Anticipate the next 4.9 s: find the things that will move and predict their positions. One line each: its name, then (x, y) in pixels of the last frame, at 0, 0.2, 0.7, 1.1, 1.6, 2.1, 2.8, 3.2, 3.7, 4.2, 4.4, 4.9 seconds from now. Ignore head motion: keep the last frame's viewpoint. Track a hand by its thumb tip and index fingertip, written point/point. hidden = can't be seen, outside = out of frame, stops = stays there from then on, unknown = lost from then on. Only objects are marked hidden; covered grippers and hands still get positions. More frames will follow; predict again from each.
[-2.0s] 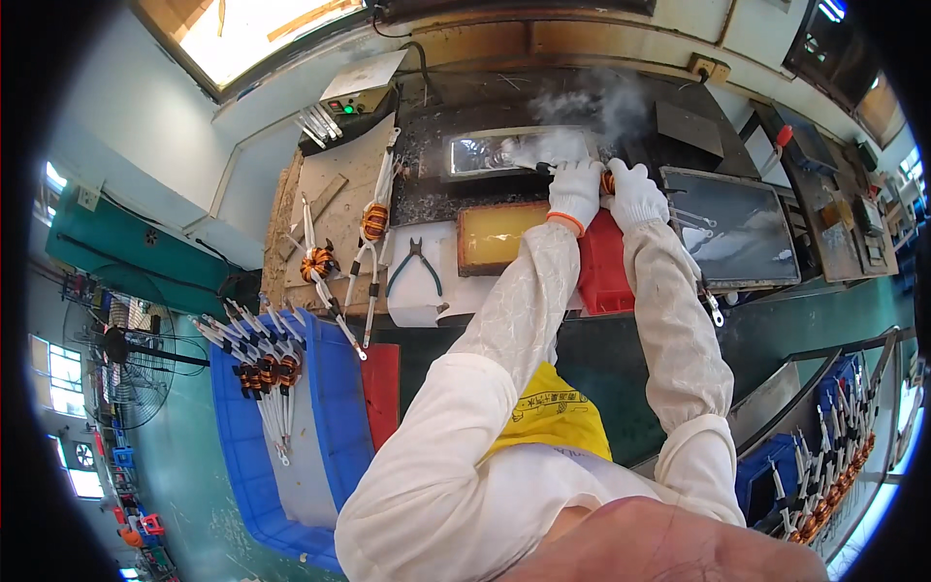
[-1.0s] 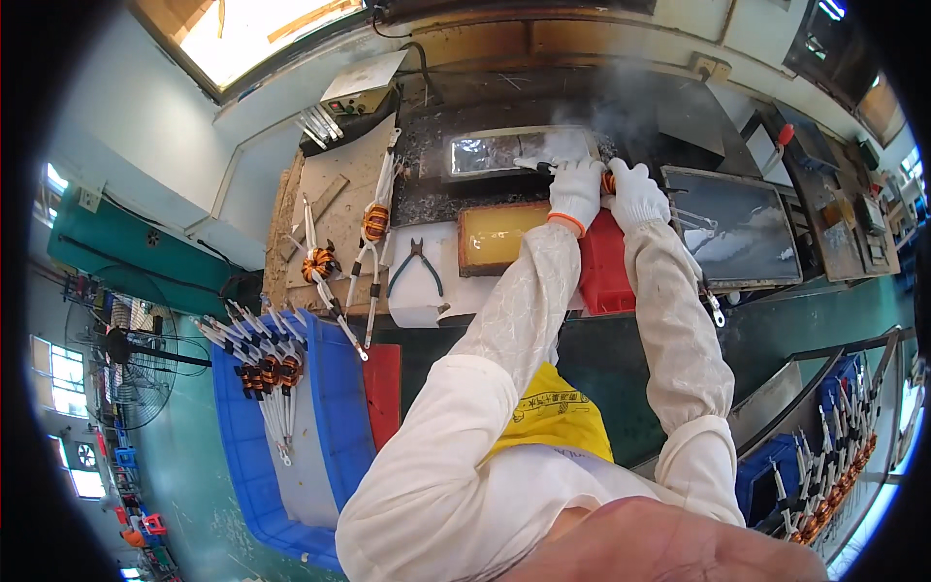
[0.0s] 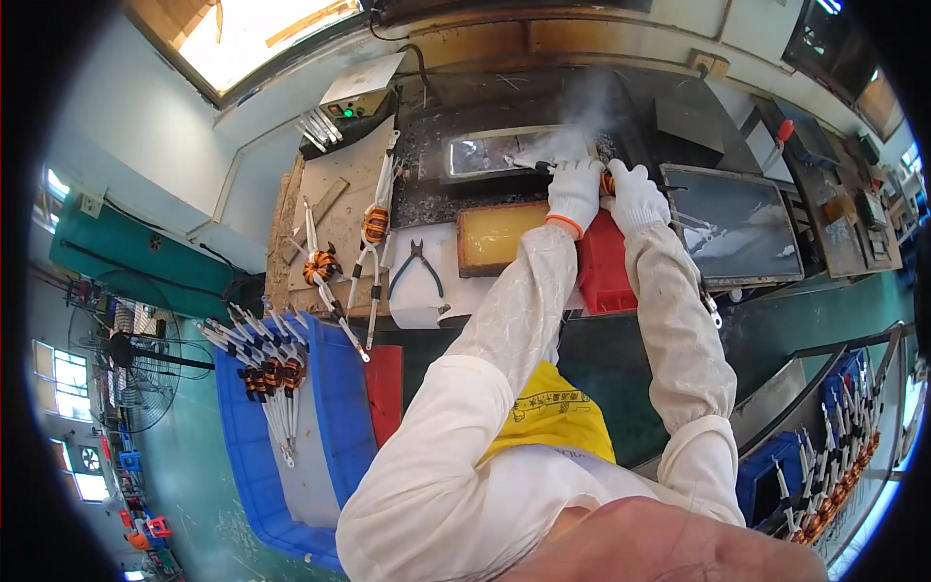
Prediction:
copper toroidal coil with white leads: (608, 183) (612, 189) (623, 204) (631, 211) (658, 244) stops
left hand: (596, 184)/(599, 170) (599, 188)/(601, 174) (609, 198)/(616, 182) (608, 283)/(614, 250) (603, 302)/(616, 277) unknown
right hand: (608, 201)/(617, 174) (610, 207)/(620, 179) (618, 220)/(632, 195) (625, 224)/(638, 193) (643, 256)/(684, 236) (642, 261)/(684, 244) (641, 262)/(683, 243) unknown

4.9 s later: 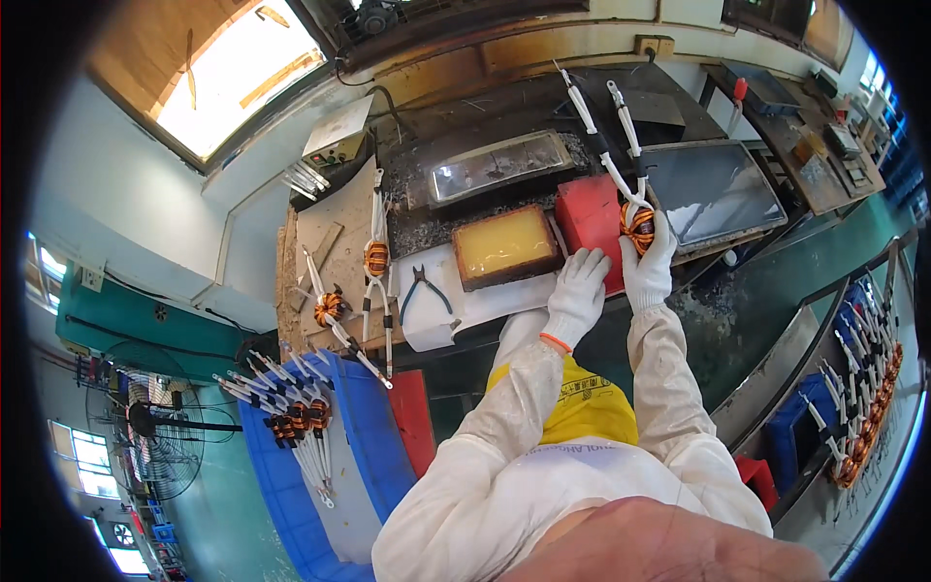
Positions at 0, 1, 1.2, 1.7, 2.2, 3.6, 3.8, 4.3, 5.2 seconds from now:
copper toroidal coil with white leads: (637, 224) hidden hidden (637, 224) (638, 224) (637, 227) (636, 227) (636, 228) (707, 265)

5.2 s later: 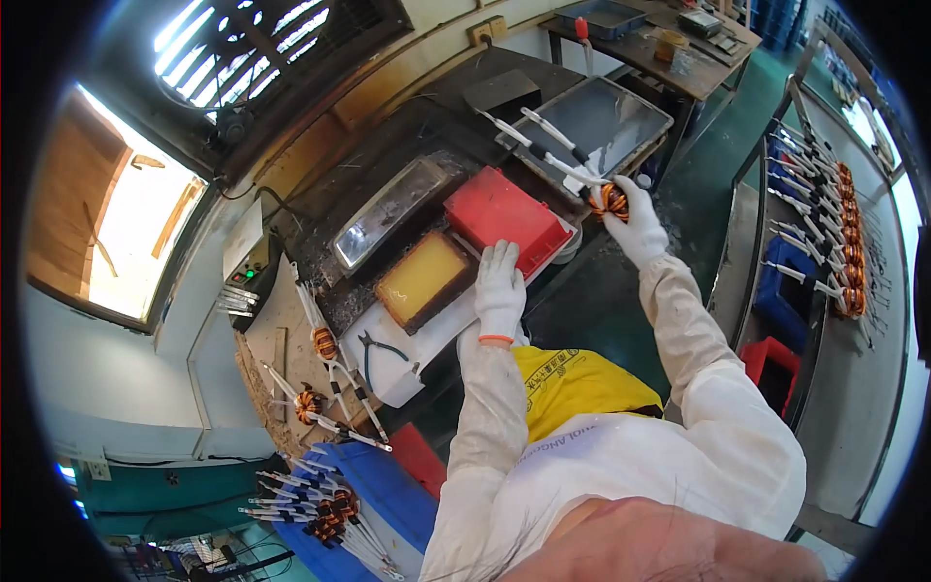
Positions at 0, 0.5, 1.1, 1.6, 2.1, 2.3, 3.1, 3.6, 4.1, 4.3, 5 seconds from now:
copper toroidal coil with white leads: (611, 201) (659, 213) (734, 232) (853, 321) (845, 345) (840, 317) (848, 319) (869, 355) stops
right hand: (611, 215)/(619, 180) (663, 226)/(663, 197) (742, 247)/(745, 215) (849, 329)/(861, 308) (846, 348)/(857, 330) (849, 316)/(851, 310) (838, 317)/(862, 311) (818, 326)/(827, 334) (815, 319)/(820, 331) (815, 316)/(820, 330) (825, 330)/(830, 342)

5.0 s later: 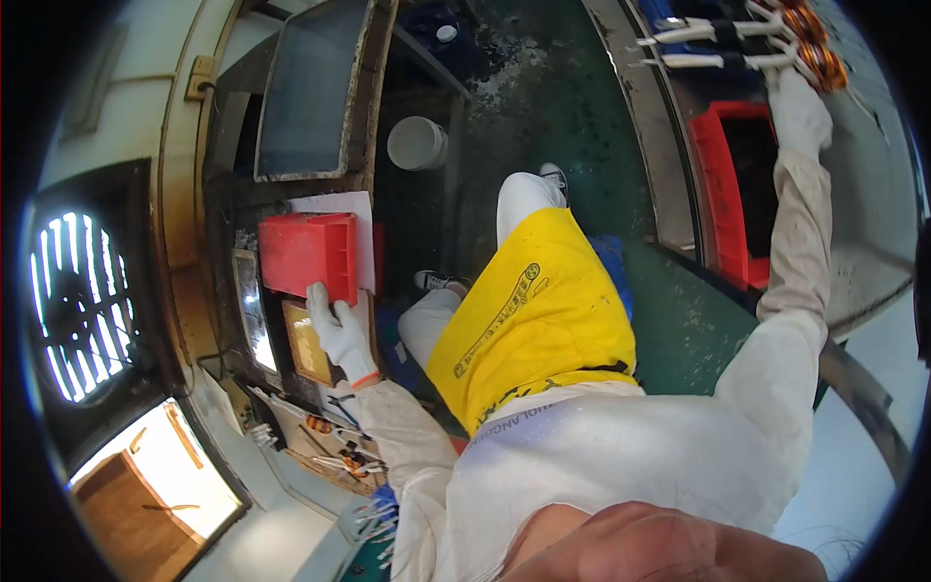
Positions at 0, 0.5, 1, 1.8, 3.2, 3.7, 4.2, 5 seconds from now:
left hand: (337, 302)/(321, 285) (416, 190)/(416, 170) (500, 76)/(509, 67) outside outside unknown
right hand: (770, 67)/(786, 78) (823, 108)/(834, 110) (818, 131)/(832, 123) (831, 36)/(828, 26) unknown

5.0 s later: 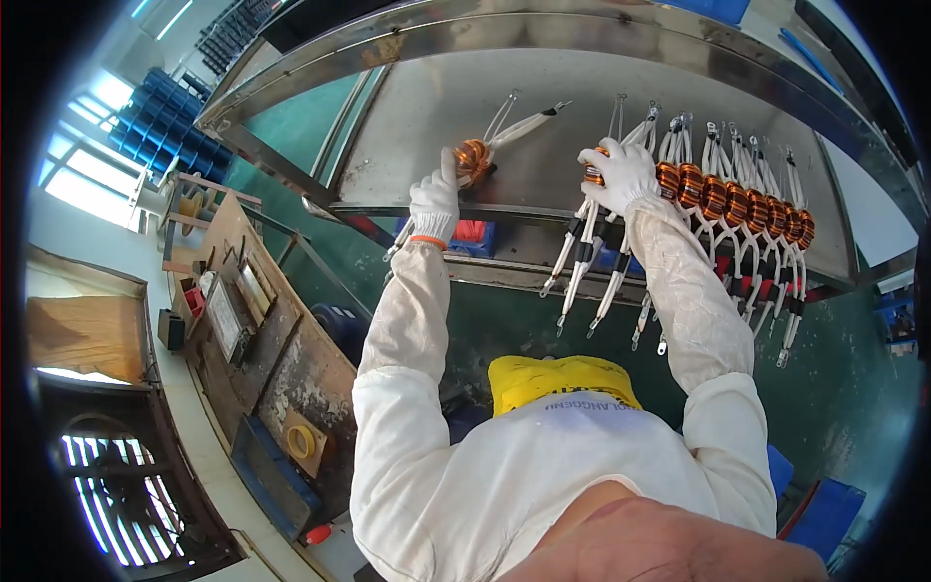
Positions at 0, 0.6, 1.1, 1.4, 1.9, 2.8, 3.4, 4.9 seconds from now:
copper toroidal coil with white leads: (470, 162) (441, 158) (360, 164) (347, 165) (337, 171) stops
copper toroidal coil with white leads: (596, 170) (596, 170) (596, 170) (596, 170) (596, 170) (458, 153) (358, 165) (358, 169)
copper toroidal coil with white leads: (641, 179) (641, 179) (641, 179) (641, 179) (641, 179) (641, 179) (641, 179) (497, 158)
left hand: (447, 185)/(443, 151) (445, 159)/(439, 144) (363, 162)/(354, 156) (348, 162)/(341, 157) (574, 176)/(559, 149) (468, 166)/(439, 151) (368, 172)/(341, 165) (511, 174)/(475, 160)
right hand: (591, 187)/(589, 162) (595, 185)/(591, 158) (596, 187)/(592, 161) (596, 189)/(593, 162) (595, 190)/(591, 160) (626, 192)/(627, 164) (630, 194)/(631, 167) (671, 214)/(678, 164)

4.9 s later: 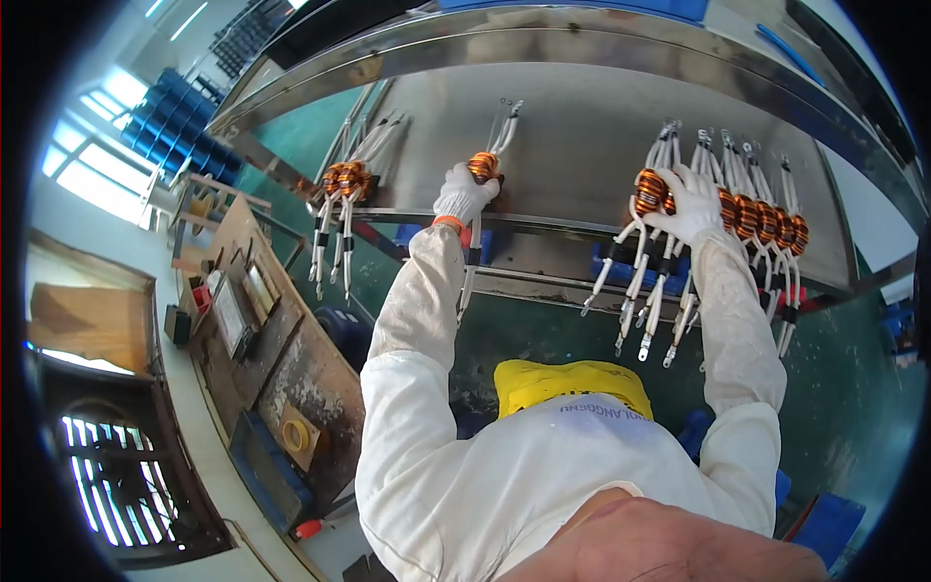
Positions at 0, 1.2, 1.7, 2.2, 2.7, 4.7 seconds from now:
copper toroidal coil with white leads: (483, 169) (370, 180) stops
left hand: (497, 184)/(465, 171) (607, 197)/(595, 164) (632, 214)/(622, 191) (633, 205)/(620, 192) (645, 189)/(607, 183) (759, 207)/(736, 188)
right hand: (655, 220)/(662, 170) (659, 205)/(671, 169) (703, 197)/(705, 175) (799, 220)/(786, 216) (792, 214)/(778, 209) (767, 227)/(767, 209)

